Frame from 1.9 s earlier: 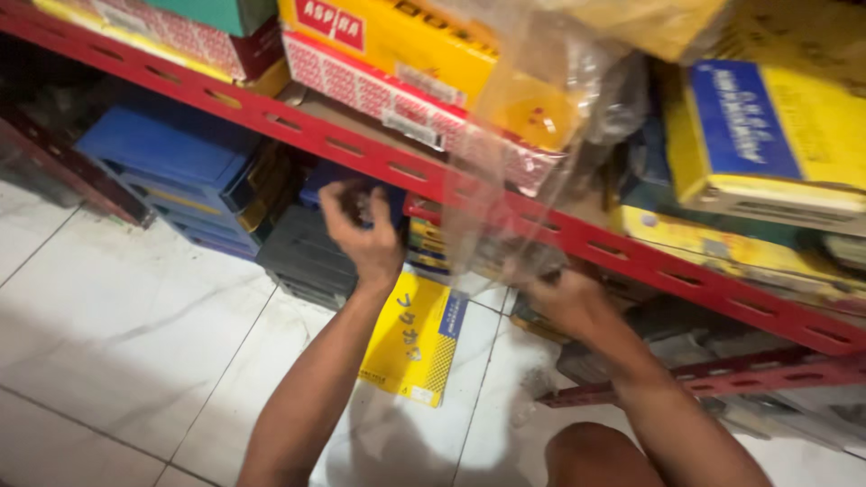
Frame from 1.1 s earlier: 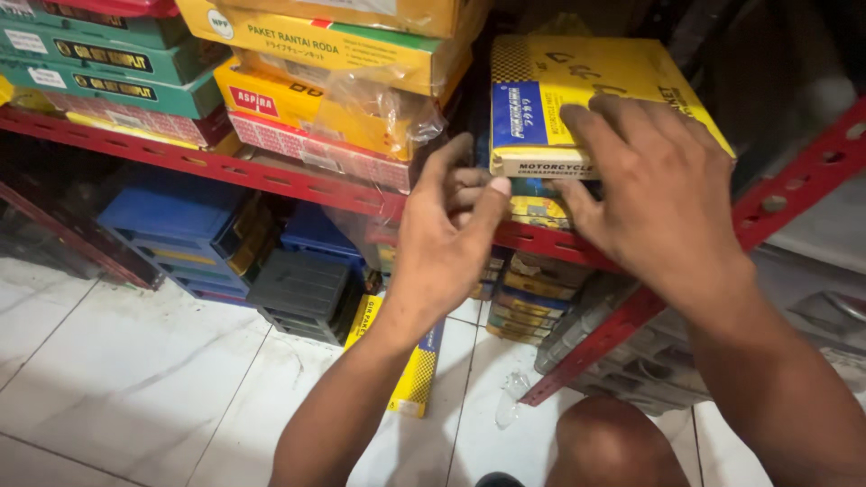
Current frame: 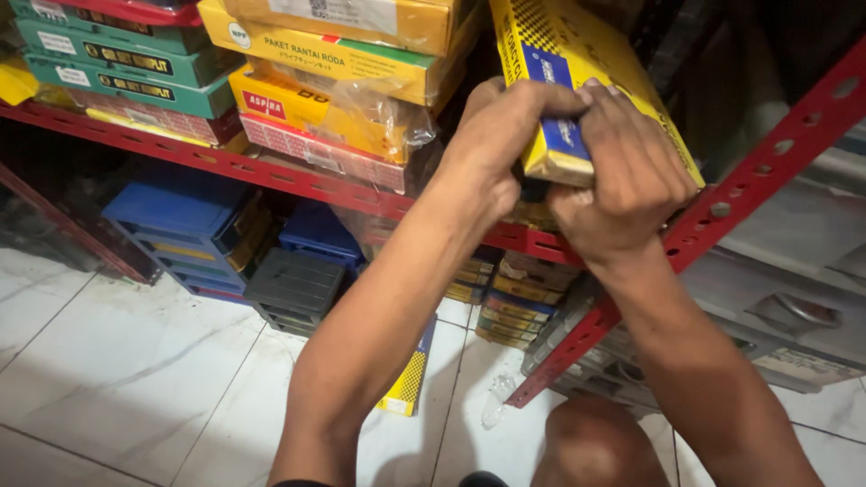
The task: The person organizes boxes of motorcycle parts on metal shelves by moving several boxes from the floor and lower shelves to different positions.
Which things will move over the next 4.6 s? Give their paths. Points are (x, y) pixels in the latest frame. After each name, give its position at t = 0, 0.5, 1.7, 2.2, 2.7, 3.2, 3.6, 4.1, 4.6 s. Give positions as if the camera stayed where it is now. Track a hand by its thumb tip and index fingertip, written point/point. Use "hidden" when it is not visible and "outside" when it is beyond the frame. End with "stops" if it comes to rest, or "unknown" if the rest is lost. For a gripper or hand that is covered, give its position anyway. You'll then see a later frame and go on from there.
yellow Fukukawa sprocket kit box: (589, 81) (574, 103) (329, 314) (247, 345) (356, 378) (391, 368) (402, 376) (447, 405) (472, 392)
flat yellow Fukukawa box: (409, 376) (409, 376) (409, 376) (409, 376) (409, 376) (409, 376) (409, 376) (447, 339) (475, 337)
left hand: (581, 93)/(586, 83) (572, 176)/(536, 97) (285, 402)/(309, 335) (185, 383)/(218, 344) (321, 395)/(339, 369) (369, 366)/(350, 352) (383, 377)/(361, 362) (422, 408)/(419, 392) (452, 408)/(430, 375)
right hand: (569, 144)/(586, 107) (568, 180)/(582, 143) (353, 424)/(317, 425) (435, 367)/(420, 349) (407, 376)/(406, 372) (409, 382)/(419, 375) (426, 389)/(429, 386) (471, 428)/(477, 430) (497, 409)/(509, 402)

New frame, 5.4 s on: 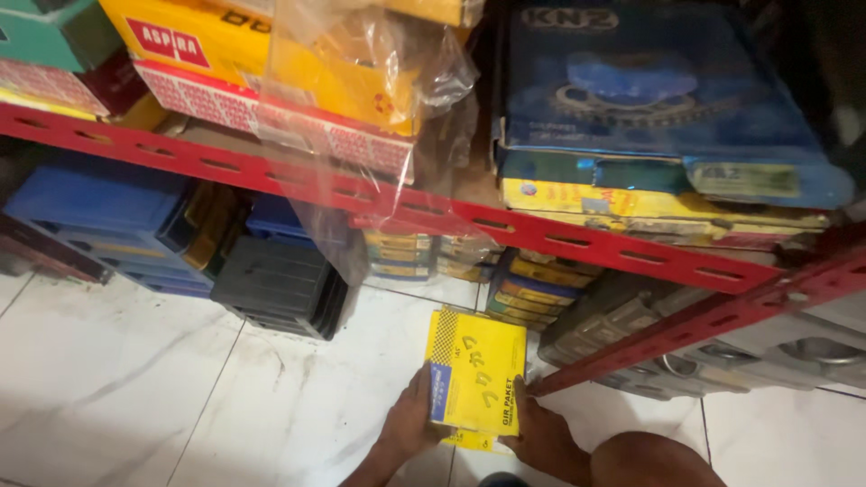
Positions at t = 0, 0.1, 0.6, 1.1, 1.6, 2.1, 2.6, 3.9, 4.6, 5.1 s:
yellow Fukukawa sprocket kit box: (478, 372) (477, 371) (538, 377) stops
blue KNZ box: (649, 101) (649, 101) (649, 101) (649, 101) (645, 69) (615, 77) (655, 64) (726, 19) (521, 306) (126, 405)
left hand: (453, 434)/(424, 361) (453, 434)/(424, 361) (390, 345)/(378, 327) (508, 350)/(532, 290) (659, 58)/outside outside/(527, 2) (619, 23)/(523, 31) outside outside/(447, 468) outside/(218, 424)
right hand: (504, 444)/(522, 378) (507, 442)/(522, 375) (520, 409)/(495, 371) (598, 356)/(567, 281) (745, 24)/outside (724, 63)/outside (864, 48)/outside (802, 207)/outside unknown

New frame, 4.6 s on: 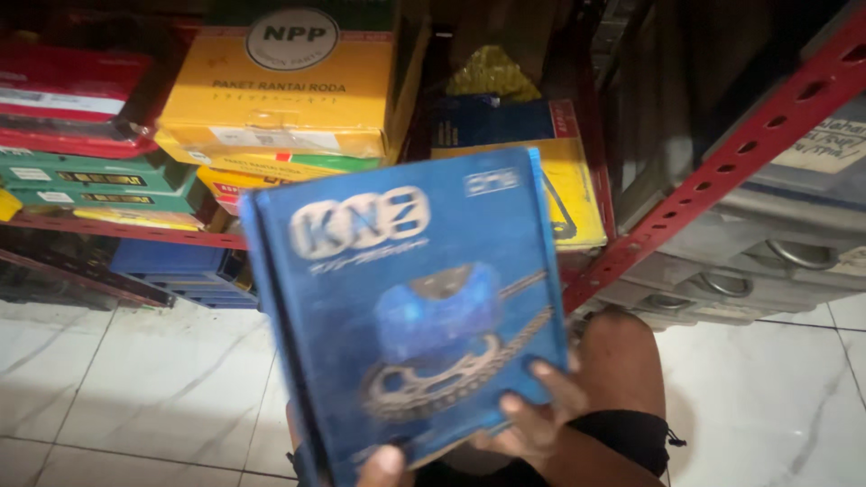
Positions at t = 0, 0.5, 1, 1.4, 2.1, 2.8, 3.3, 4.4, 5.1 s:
blue KNZ box: (413, 311) (250, 379) (314, 370) (437, 345) (455, 344) stops
yellow and blue Aspira drive chain box: (528, 156) (528, 156) (528, 156) (528, 156) (528, 156) (528, 156) (502, 185) (531, 158) (535, 154)
left hand: (406, 443)/(378, 371) (310, 429)/(293, 381) (276, 420)/(270, 392) (398, 370)/(400, 361) (441, 372)/(408, 342) (440, 313)/(450, 280) (464, 215)/(410, 190) (449, 168)/(456, 138) (477, 186)/(445, 122)
right hand: (444, 411)/(487, 400) (357, 459)/(333, 476) (385, 358)/(391, 338) (457, 345)/(457, 334) (473, 349)/(482, 342) (474, 325)/(469, 314) (484, 321)/(473, 299) (477, 324)/(463, 316) (479, 324)/(468, 316)

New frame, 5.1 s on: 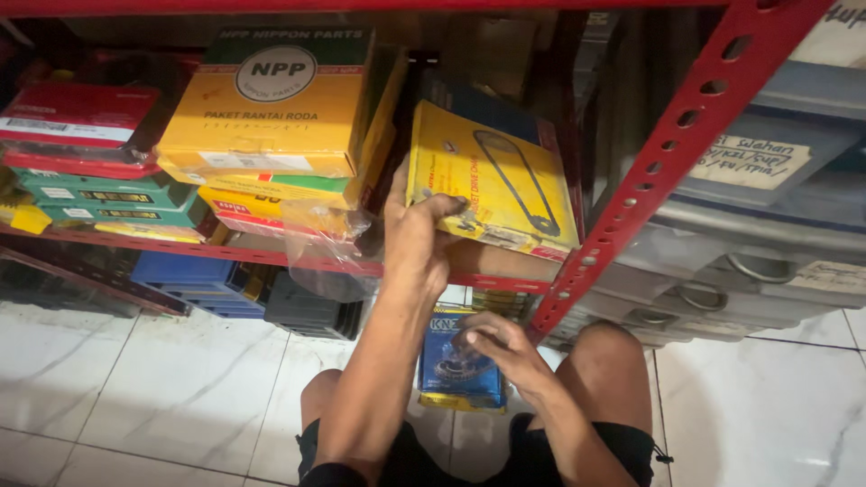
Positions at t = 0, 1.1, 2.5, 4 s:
yellow and blue Aspira drive chain box: (490, 173) (396, 282) (453, 359) (451, 359)
left hand: (454, 203)/(427, 145) (317, 404)/(297, 298) (433, 371)/(412, 360) (441, 370)/(424, 352)
right hand: (469, 337)/(460, 329) (497, 388)/(503, 306) (491, 372)/(490, 369) (459, 160)/(454, 112)

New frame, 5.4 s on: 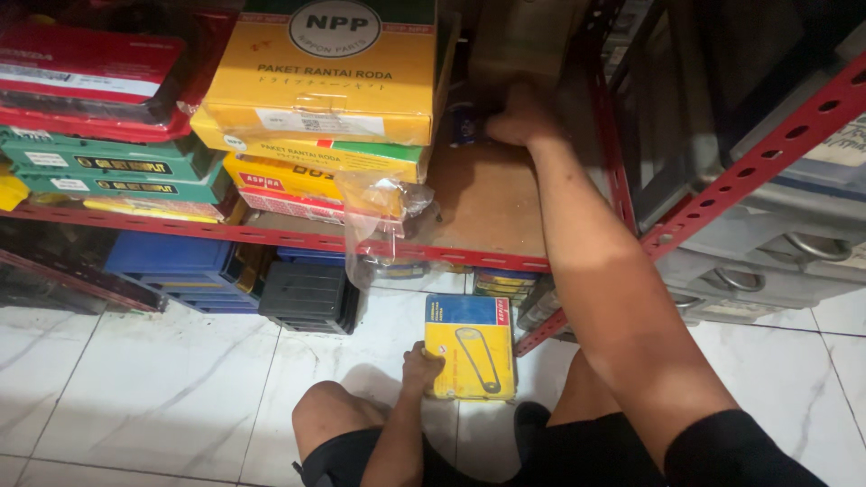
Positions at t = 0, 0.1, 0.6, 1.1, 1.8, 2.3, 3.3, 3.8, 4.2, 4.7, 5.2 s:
yellow checkered packet: hidden hidden hidden hidden (514, 201) (464, 300) hidden hidden hidden hidden hidden
blue plastic parts packet: (464, 124) (468, 123) (480, 144) (486, 141) (533, 144) (542, 254) hidden hidden hidden hidden hidden
small brown cardboard box: (521, 41) (521, 41) (521, 41) (521, 41) (521, 41) (521, 41) (521, 41) (521, 41) (521, 41) (521, 41) (511, 13)
left hand: (443, 358)/(425, 340) (443, 357)/(424, 339) (444, 356)/(423, 341) (445, 346)/(437, 341) (520, 232)/(485, 161) (484, 316)/(456, 308) (421, 329)/(418, 324) (426, 333)/(419, 323) (426, 334)/(417, 327) (420, 337)/(416, 331) (407, 292)/(397, 282)
right hand: (486, 129)/(502, 103) (482, 141)/(496, 107) (475, 147)/(497, 130) (487, 128)/(501, 109) (550, 138)/(542, 134) (551, 251)/(538, 230) (451, 272)/(457, 266) (458, 259)/(466, 252) (458, 260)/(467, 252) (425, 331)/(418, 311) (482, 62)/outside

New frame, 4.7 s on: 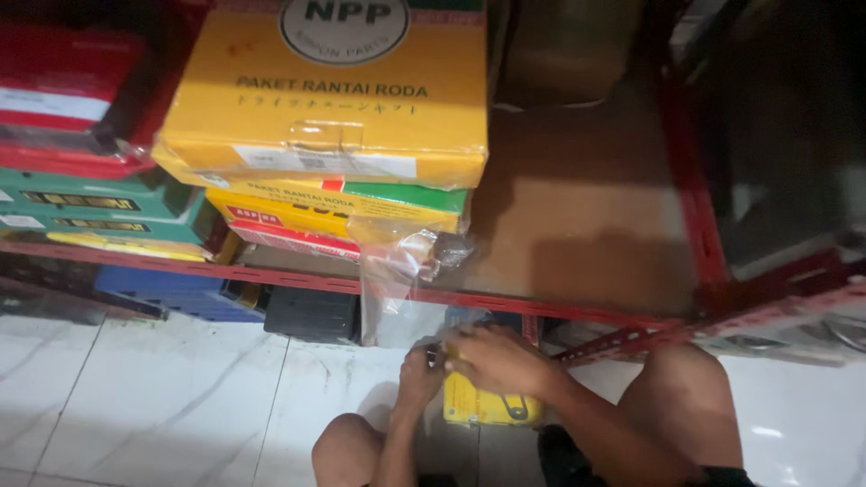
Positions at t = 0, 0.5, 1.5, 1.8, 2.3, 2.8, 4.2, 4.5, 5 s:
small brown cardboard box: (568, 54) (582, 21) (551, 52) (559, 77) (558, 131) (573, 124) (392, 391) (388, 318) (405, 290)
left hand: (444, 357)/(439, 349) (439, 336)/(427, 325) (544, 269)/(535, 262) (543, 269)/(534, 258) (558, 272)/(545, 272) (564, 260)/(535, 258) (370, 424)/(373, 380) (364, 347)/(376, 338) (389, 329)/(398, 324)
right hand: (453, 366)/(445, 339) (547, 59)/outside (541, 58)/outside (531, 111)/(609, 30) (531, 186)/(620, 81) (560, 192)/(687, 88) (419, 425)/(409, 363) (398, 343)/(393, 309) (412, 293)/(417, 268)

